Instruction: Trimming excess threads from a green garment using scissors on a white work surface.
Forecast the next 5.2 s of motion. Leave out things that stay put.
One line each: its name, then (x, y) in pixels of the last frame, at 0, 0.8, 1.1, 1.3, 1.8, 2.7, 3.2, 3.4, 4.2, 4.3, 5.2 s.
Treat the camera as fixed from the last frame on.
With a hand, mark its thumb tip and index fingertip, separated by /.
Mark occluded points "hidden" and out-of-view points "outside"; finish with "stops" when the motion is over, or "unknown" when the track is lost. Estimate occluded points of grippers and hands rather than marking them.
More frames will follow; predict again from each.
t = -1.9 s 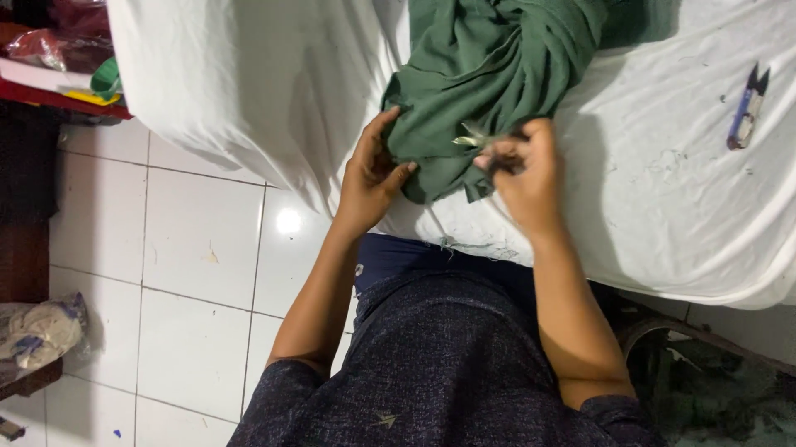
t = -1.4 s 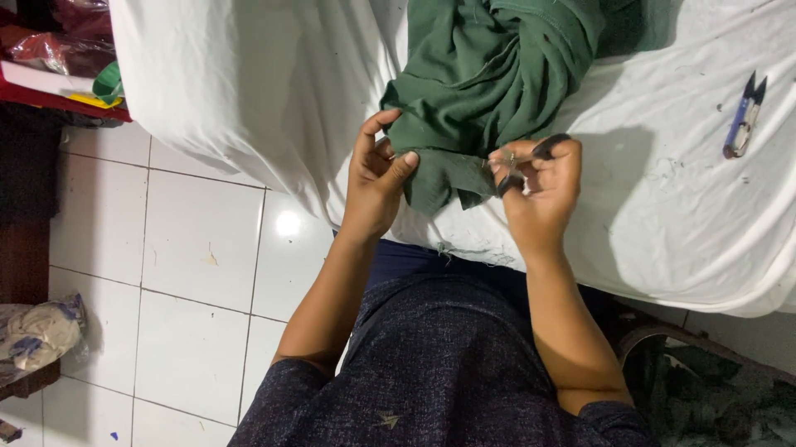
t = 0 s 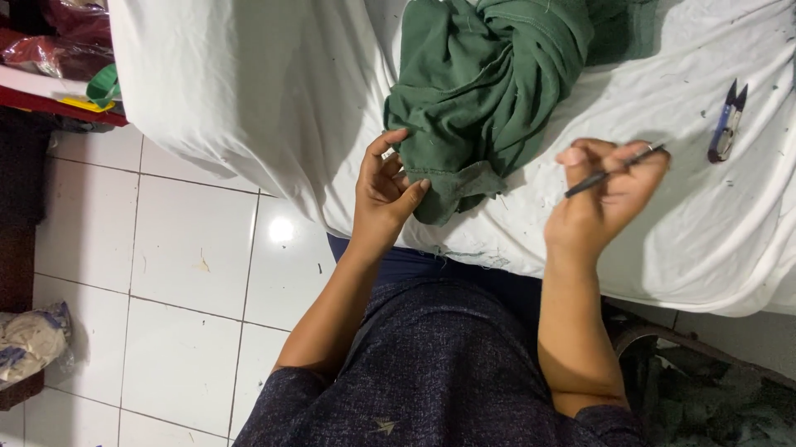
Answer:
black-handled scissors: (609, 171) (522, 164) (498, 177) (474, 199) (426, 225) (421, 215) (499, 192) (458, 188) (541, 187) (533, 178) (522, 168)
left hand: (428, 180)/(407, 137) (436, 179)/(431, 160) (424, 172)/(421, 168) (402, 171)/(401, 170) (387, 172)/(389, 178) (393, 179)/(395, 186) (388, 198)/(391, 206) (385, 172)/(385, 170) (401, 140)/(404, 135) (383, 145)/(395, 140) (400, 151)/(402, 141)
right hand: (573, 149)/(617, 160) (476, 160)/(520, 152) (459, 197)/(497, 163) (434, 243)/(449, 206) (422, 232)/(422, 260) (419, 222)/(421, 247) (464, 201)/(490, 183) (447, 183)/(458, 172) (504, 180)/(537, 172) (493, 170)/(534, 158) (495, 167)/(528, 158)

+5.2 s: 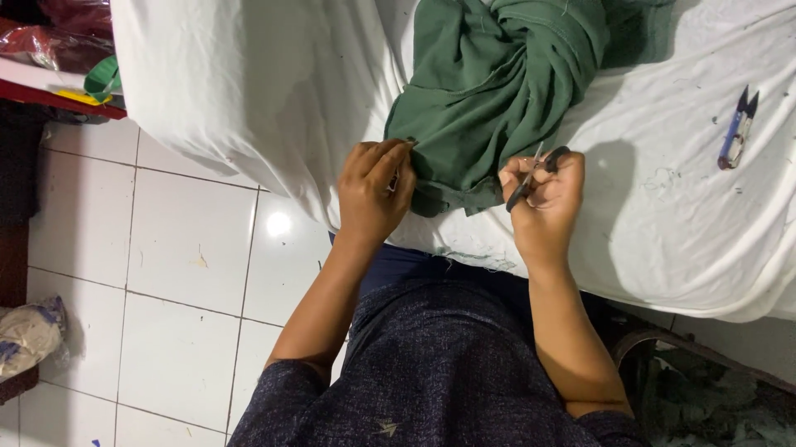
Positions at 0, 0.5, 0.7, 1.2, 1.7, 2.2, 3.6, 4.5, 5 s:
green garment: (498, 87) (494, 90) (494, 90) (492, 86) (500, 95) (509, 57) (499, 73) (503, 101) (496, 109)
black-handled scissors: (534, 173) (454, 174) (486, 173) (541, 189) (534, 103) (696, 65) (598, 98) (498, 109) (625, 202)
left hand: (409, 154)/(413, 144) (394, 210)/(395, 209) (413, 228)/(406, 227) (412, 174)/(381, 140) (408, 160)/(395, 144) (345, 22)/(351, 21) (376, 194)/(375, 194) (398, 168)/(399, 164) (414, 130)/(415, 133)
right hand: (506, 171)/(540, 163) (463, 184)/(482, 163) (474, 175)/(503, 159) (504, 179)/(550, 168) (496, 119)/(558, 106) (602, 61)/(680, 35) (560, 81)/(618, 80) (503, 114)/(526, 101) (586, 208)/(612, 191)

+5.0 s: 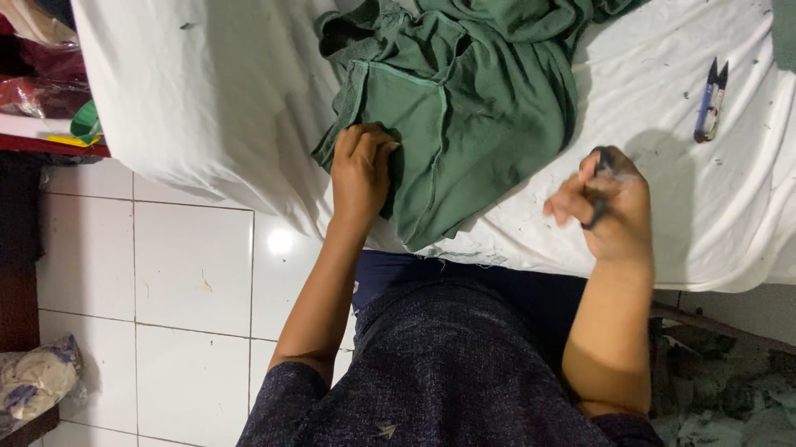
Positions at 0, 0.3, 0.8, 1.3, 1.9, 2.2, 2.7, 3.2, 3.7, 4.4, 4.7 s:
black-handled scissors: (597, 186) (513, 122) (570, 162) (560, 163) (472, 134) (478, 126) (459, 112) (475, 114) (478, 123) (453, 163) (547, 162)
left hand: (387, 138)/(389, 141) (407, 227)/(405, 233) (399, 141)/(395, 142) (415, 277)/(408, 274) (384, 140)/(388, 148) (373, 231)/(370, 238) (386, 138)/(388, 138) (395, 255)/(384, 257) (382, 141)/(385, 142) (365, 216)/(360, 216) (340, 163)/(332, 151)
right hand: (561, 196)/(584, 177) (495, 122)/(526, 108) (528, 173)/(559, 148) (504, 182)/(556, 113) (445, 155)/(476, 117) (452, 149)/(477, 122) (435, 132)/(459, 113) (447, 130)/(469, 115) (451, 136)/(475, 122) (444, 170)/(467, 151) (512, 162)/(549, 156)

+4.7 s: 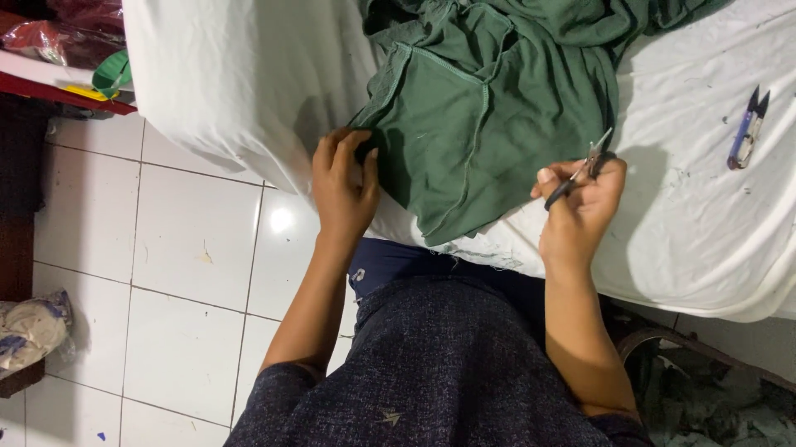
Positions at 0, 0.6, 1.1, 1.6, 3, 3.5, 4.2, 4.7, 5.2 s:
green garment: (498, 102) (494, 102) (494, 99) (493, 98) (488, 88) (500, 80) (512, 82) (506, 76) (506, 75)
black-handled scissors: (582, 170) (531, 160) (530, 160) (527, 161) (586, 123) (582, 5) (646, 86) (601, 116) (632, 107)
left hand: (371, 148)/(366, 135) (407, 135)/(408, 132) (411, 141)/(411, 133) (400, 141)/(403, 140) (237, 207)/(232, 189) (448, 170)/(410, 104) (424, 146)/(419, 100) (543, 125)/(542, 113) (507, 116)/(514, 121)
right hand: (546, 166)/(585, 165) (507, 164)/(543, 162) (503, 162)/(534, 158) (503, 161)/(535, 153) (557, 136)/(595, 125) (559, 29)/outside (606, 78)/(650, 80) (596, 130)/(624, 117) (604, 101)/(651, 95)

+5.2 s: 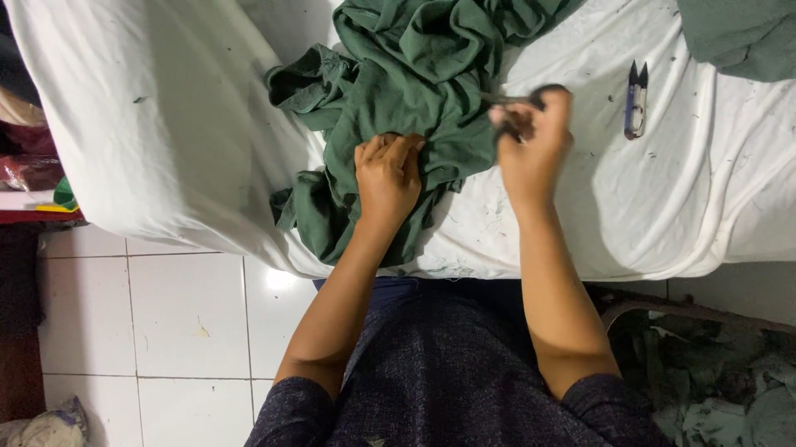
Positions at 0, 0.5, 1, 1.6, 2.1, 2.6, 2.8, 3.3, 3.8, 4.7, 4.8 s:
green garment: (408, 107) (411, 107) (407, 107) (409, 107) (411, 107) (412, 107) (411, 109) (408, 108) (387, 97) stops
black-handled scissors: (516, 109) (550, 105) (510, 129) (472, 167) (465, 173) (543, 161) (541, 142) (517, 93) outside (429, 59) (446, 44)
left hand: (414, 142)/(421, 144) (414, 144)/(417, 155) (424, 198)/(422, 206) (415, 149)/(427, 149) (429, 154)/(431, 155) (408, 155)/(413, 165) (401, 171)/(409, 181) (364, 165)/(313, 143) (316, 149)/(318, 118) (390, 231)/(391, 222) (390, 232)/(391, 224)
right hand: (494, 109)/(526, 97) (520, 103)/(553, 104) (499, 135)/(525, 128) (460, 169)/(482, 164) (450, 177)/(479, 170) (516, 157)/(554, 161) (520, 140)/(558, 138) (494, 91)/(528, 78) outside (421, 78)/(457, 54) (440, 77)/(455, 40)

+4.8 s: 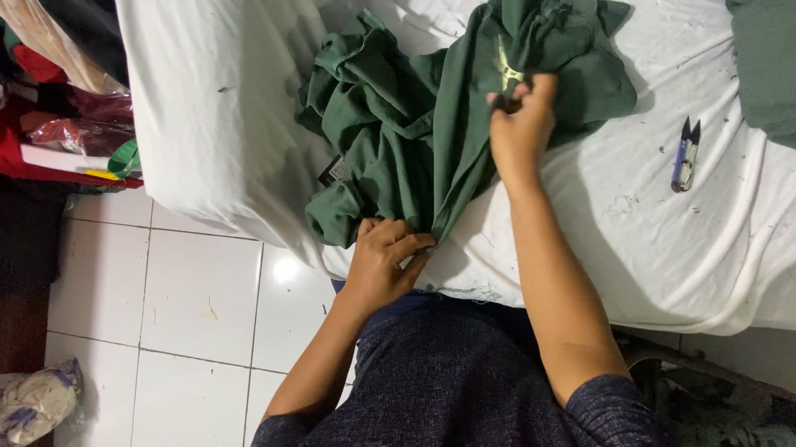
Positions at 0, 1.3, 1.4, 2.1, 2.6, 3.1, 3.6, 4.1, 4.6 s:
green garment: (454, 118) (488, 135) (492, 131) (473, 88) (472, 113) (477, 117) (478, 121) (469, 128) (472, 137)
black-handled scissors: (509, 77) (552, 162) (559, 177) (509, 260) (510, 164) (573, 216) (573, 169) (510, 267) (561, 222)
left hand: (430, 248)/(432, 241) (387, 229)/(379, 199) (383, 211)/(375, 185) (311, 47)/(317, 61) (456, 198)/(459, 164) (425, 190)/(411, 201) (456, 205)/(456, 182) (484, 268)/(495, 241) (457, 249)/(460, 248)
right hand: (496, 106)/(519, 74) (542, 179)/(580, 150) (539, 191)/(573, 161) (495, 259)/(517, 239) (512, 170)/(541, 152) (537, 218)/(566, 202) (543, 164)/(573, 162) (531, 269)/(531, 246) (542, 224)/(576, 215)

